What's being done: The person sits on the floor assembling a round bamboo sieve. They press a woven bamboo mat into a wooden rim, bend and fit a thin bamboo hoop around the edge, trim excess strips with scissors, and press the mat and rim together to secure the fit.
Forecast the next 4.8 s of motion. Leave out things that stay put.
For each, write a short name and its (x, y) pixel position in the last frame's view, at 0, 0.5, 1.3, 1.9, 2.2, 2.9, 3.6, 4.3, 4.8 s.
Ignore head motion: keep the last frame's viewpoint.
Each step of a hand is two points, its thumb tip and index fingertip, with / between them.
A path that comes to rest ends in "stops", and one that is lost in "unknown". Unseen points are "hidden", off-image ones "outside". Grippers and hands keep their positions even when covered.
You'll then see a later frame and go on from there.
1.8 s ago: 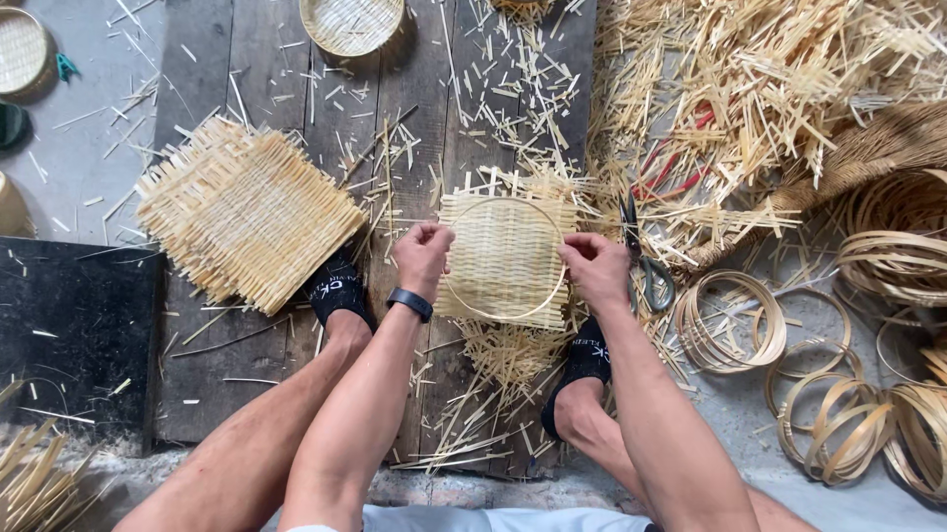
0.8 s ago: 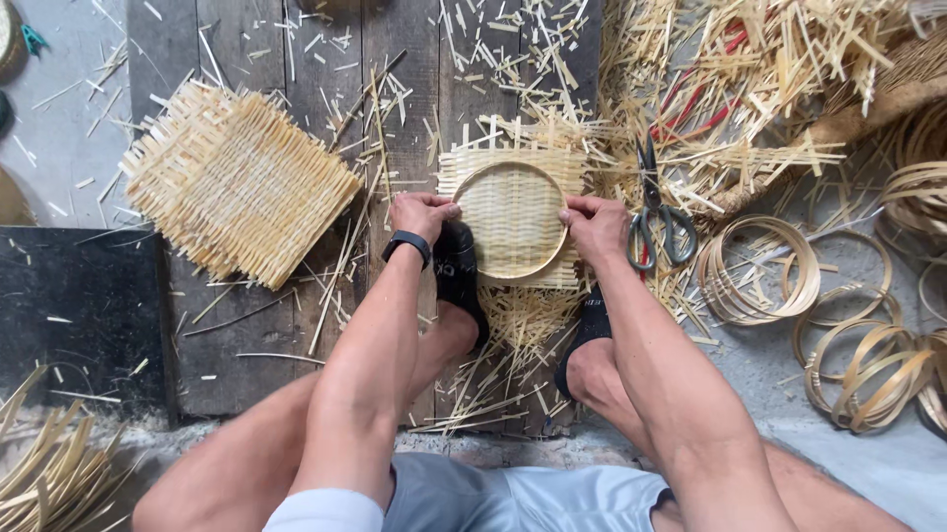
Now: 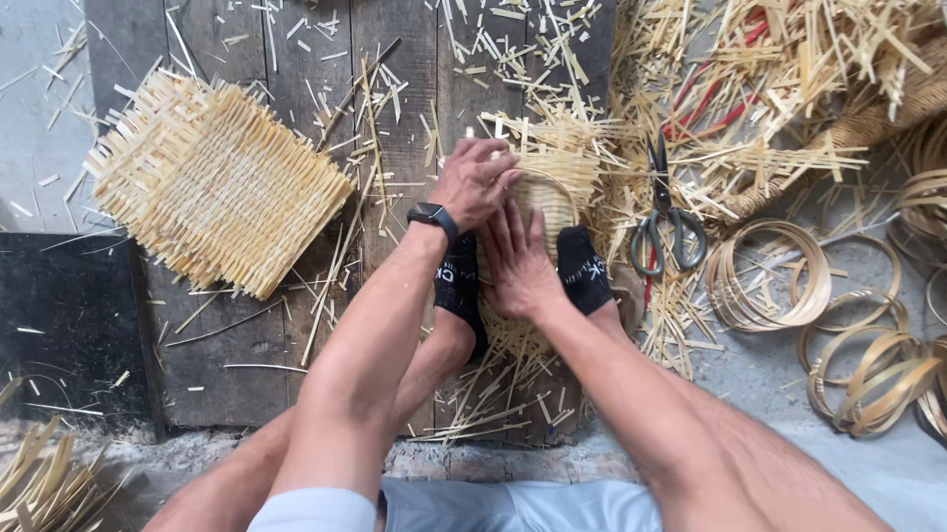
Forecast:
woven bamboo mat: (539, 207) (515, 228) (545, 194) (516, 226) (518, 233) (400, 183) (341, 204) (505, 201) (534, 208)
thin bamboo hoop: (524, 229) (518, 229) (542, 192) (509, 229) (511, 234) (401, 183) (348, 198) (495, 205) (527, 217)
round dark wooden mold: hidden hidden hidden (509, 229) (511, 233) (395, 176) (334, 191) (495, 205) (527, 218)
large metal scissors: (664, 213) (664, 213) (664, 213) (653, 223) (667, 284) (713, 344) (723, 345) (733, 346) (609, 248)
left hand: (514, 175)/(515, 159) (513, 169)/(515, 167) (539, 199)/(515, 191) (538, 264)/(495, 201) (543, 270)/(501, 201) (441, 184)/(338, 135) (380, 203)/(275, 161) (535, 243)/(491, 169) (563, 244)/(511, 187)
right hand: (481, 286)/(488, 210) (518, 211)/(526, 174) (763, 230)/(765, 234) (653, 273)/(663, 251) (678, 297)/(678, 292) (692, 359)/(697, 356) (721, 364)/(728, 367) (692, 353)/(705, 360) (598, 275)/(638, 257)

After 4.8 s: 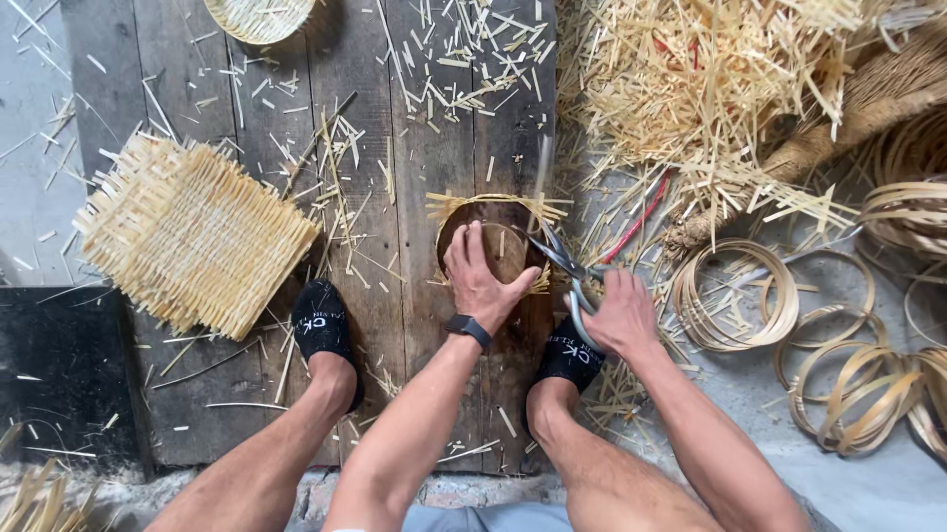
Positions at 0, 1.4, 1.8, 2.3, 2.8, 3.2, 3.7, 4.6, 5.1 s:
woven bamboo mat: (496, 239) (506, 267) (511, 269) (506, 271) (505, 274) hidden hidden hidden hidden
thin bamboo hoop: (491, 247) (508, 272) (512, 276) (507, 276) (505, 281) (502, 277) (507, 282) (507, 284) (517, 289)
round dark wooden mold: (491, 248) (495, 269) (494, 274) (492, 274) (492, 280) (489, 276) (494, 283) (494, 291) (498, 295)
large metal scissors: (574, 273) (585, 253) (580, 251) (579, 257) (566, 256) (569, 258) (556, 250) (603, 235) (628, 220)
left hand: (529, 271)/(473, 219) (502, 304)/(507, 238) (519, 310)/(496, 237) (519, 300)/(489, 241) (523, 302)/(483, 242) (522, 308)/(505, 246) (497, 326)/(524, 272) (497, 326)/(528, 284) (500, 239)/(492, 232)
right hand: (568, 299)/(607, 279) (607, 258)/(619, 253) (604, 263)/(617, 255) (597, 270)/(612, 247) (578, 275)/(608, 248) (592, 265)/(610, 246) (569, 275)/(598, 244) (616, 251)/(634, 257) (542, 283)/(543, 283)

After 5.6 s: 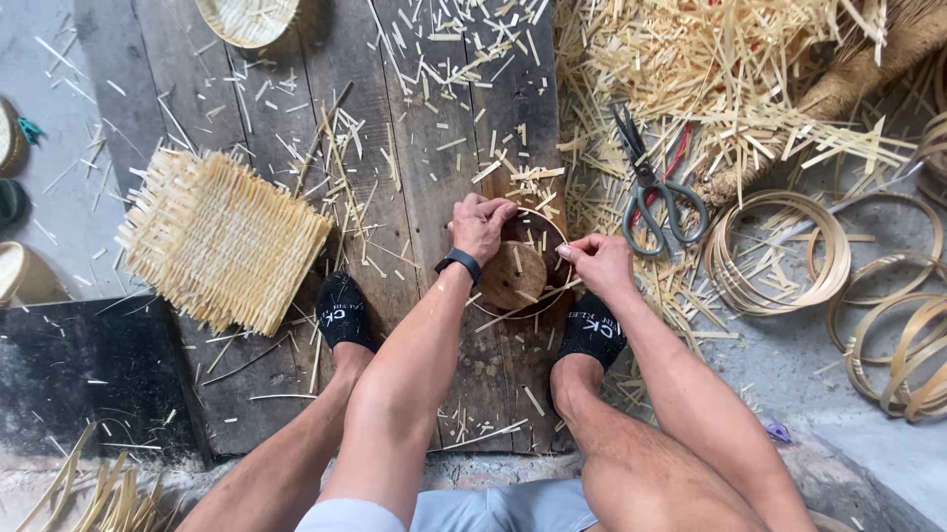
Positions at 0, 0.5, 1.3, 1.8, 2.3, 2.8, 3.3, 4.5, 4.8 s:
woven bamboo mat: hidden hidden hidden (489, 223) (468, 232) outside stops
thin bamboo hoop: (513, 262) (513, 258) (489, 243) (489, 223) (468, 232) outside stops
round dark wooden mold: (513, 269) (513, 261) (499, 244) (531, 252) (569, 252) (609, 271) (514, 228) (493, 217) (493, 217)
woven bamboo mat: (232, 244) (232, 244) (232, 244) (232, 244) (232, 244) (232, 244) (232, 244) (232, 214) (233, 214)
left hand: (515, 201)/(510, 198) (467, 254)/(462, 254) (455, 263)/(455, 255) (486, 252)/(475, 221) (432, 207)/(440, 207) (274, 39)/(320, 64) (466, 220)/(460, 209) (317, 260)/(268, 236) (296, 265)/(276, 243)
right hand: (561, 247)/(569, 248) (566, 261)/(568, 260) (606, 241)/(605, 251) (512, 245)/(540, 210) (621, 247)/(576, 229) (660, 269)/(620, 263) (571, 226)/(542, 231) (568, 254)/(559, 256) (570, 256)/(561, 257)

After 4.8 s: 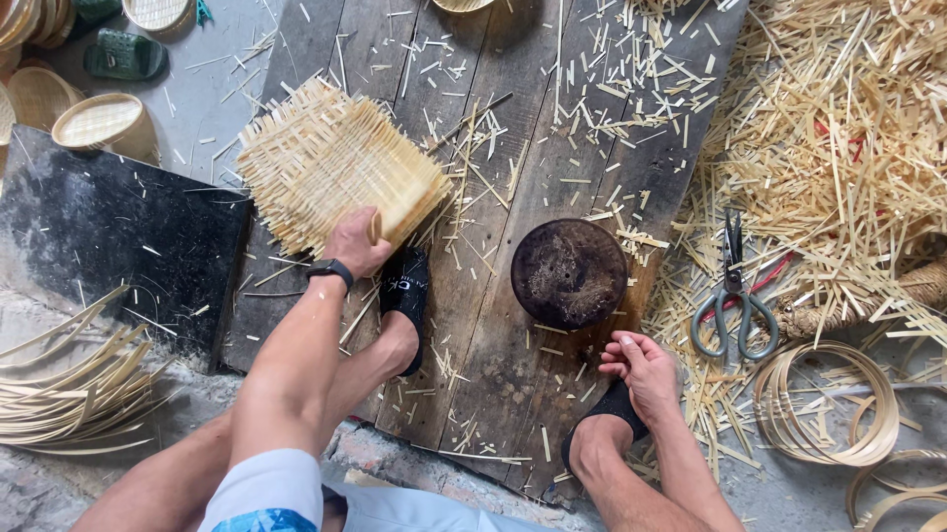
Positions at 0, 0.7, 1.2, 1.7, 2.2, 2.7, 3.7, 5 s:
woven bamboo mat: (355, 174) (573, 277) (574, 289) (578, 276) stops
thin bamboo hoop: hidden hidden hidden (840, 423) (842, 450) (612, 451) (581, 320) (570, 273)
left hand: (380, 239)/(371, 213) (534, 323)/(540, 288) (503, 280)/(488, 255) (455, 243)/(427, 214) (800, 406)/(827, 370) (604, 235)/(604, 338) (537, 232)/(534, 258) (516, 261)/(514, 243)
right hand: (627, 338)/(615, 336) (618, 305)/(622, 297) (644, 328)/(658, 318) (812, 442)/(814, 437) (874, 389)/(889, 363) (615, 342)/(588, 324) (687, 271)/(647, 290) (633, 272)/(639, 274)

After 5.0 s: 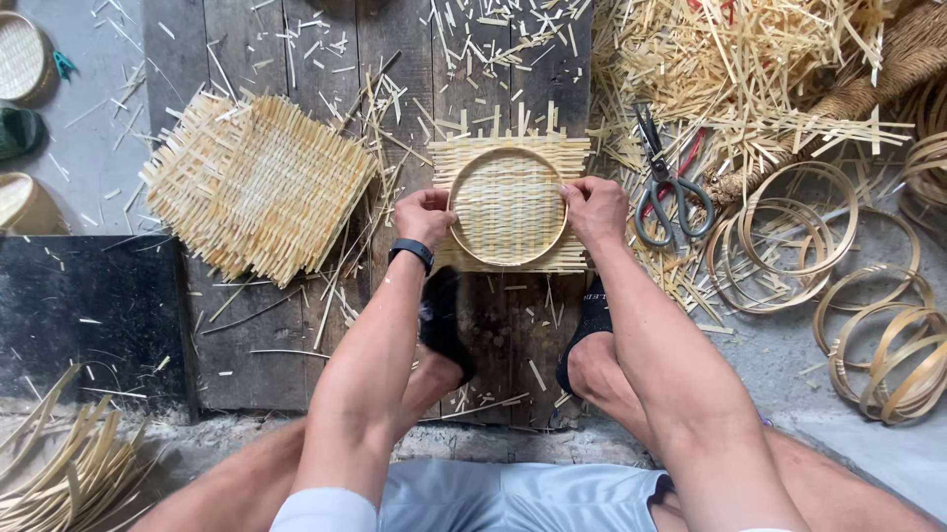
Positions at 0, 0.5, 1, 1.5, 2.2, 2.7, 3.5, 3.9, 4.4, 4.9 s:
round dark wooden mold: hidden hidden hidden hidden hidden hidden (519, 203) (528, 216) (531, 222) (527, 228)
large metal scissors: (661, 182) (661, 182) (661, 182) (661, 182) (661, 182) (661, 182) (664, 225) (613, 242) (616, 213) (619, 212)
woven bamboo mat: (509, 202) (509, 202) (509, 202) (524, 191) (513, 211) (537, 171) (528, 187) (532, 206) (534, 211) (531, 214)
thin bamboo hoop: (507, 207) (514, 209) (513, 215) (527, 221) (514, 223) (524, 173) (519, 203) (528, 217) (531, 224) (527, 228)
left hand: (454, 212)/(448, 196) (460, 200)/(456, 199) (464, 199)/(458, 192) (515, 164)/(518, 160) (514, 152)/(514, 160) (529, 196)/(533, 168) (543, 232)/(525, 167) (565, 228)/(505, 180) (558, 250)/(523, 185) (538, 261)/(544, 194)
right hand: (564, 186)/(570, 187) (568, 193)/(574, 192) (535, 220)/(556, 161) (492, 275)/(488, 218) (555, 146)/(547, 148) (749, 222)/(748, 222) (645, 268)/(657, 257) (604, 280)/(639, 262) (622, 238)/(647, 237) (628, 226)/(650, 228)

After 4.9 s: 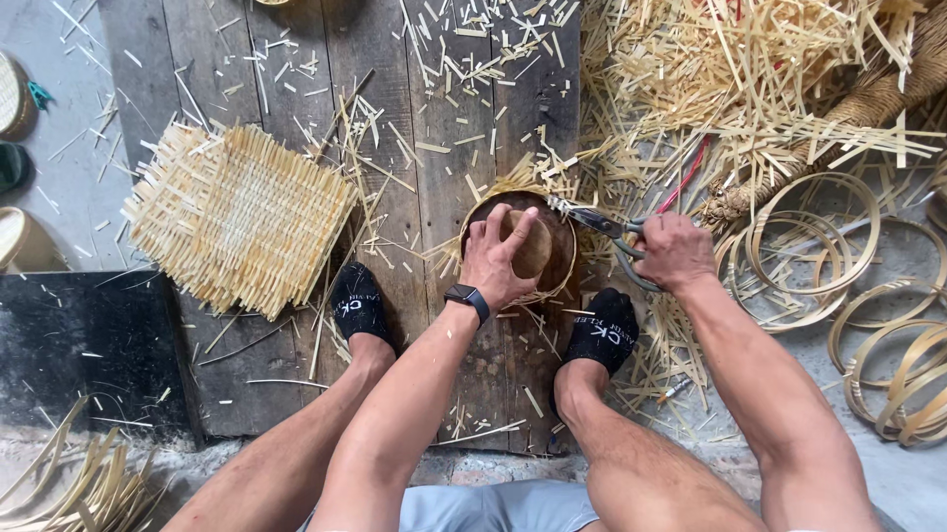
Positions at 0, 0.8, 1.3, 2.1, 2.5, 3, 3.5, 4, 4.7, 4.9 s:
round dark wooden mold: (518, 245) (519, 255) (510, 254) (512, 264) (511, 260) (508, 254) (512, 256) (509, 261) (526, 272) (526, 272)
large metal scissors: (614, 231) (611, 230) (606, 233) (590, 234) (593, 237) (586, 222) (576, 223) (579, 224) (678, 199) (678, 199)
thin bamboo hoop: (518, 245) (519, 257) (508, 255) (510, 264) (511, 258) (508, 252) (512, 255) (507, 259) (523, 265) (533, 272)
left hand: (532, 278)/(534, 210) (534, 298)/(546, 226) (540, 295)/(529, 220) (530, 305)/(551, 244) (542, 280)/(511, 221) (538, 282)/(503, 220) (527, 296)/(530, 230) (500, 306)/(540, 251) (523, 206)/(516, 203) (541, 214)/(531, 208)
right hand: (629, 233)/(652, 236) (632, 234)/(650, 231) (631, 229)/(645, 230) (630, 231)/(635, 232) (607, 262)/(639, 231) (605, 244)/(629, 223) (607, 236)/(630, 221) (599, 237)/(623, 223) (586, 259)/(595, 245) (572, 261)/(580, 259)

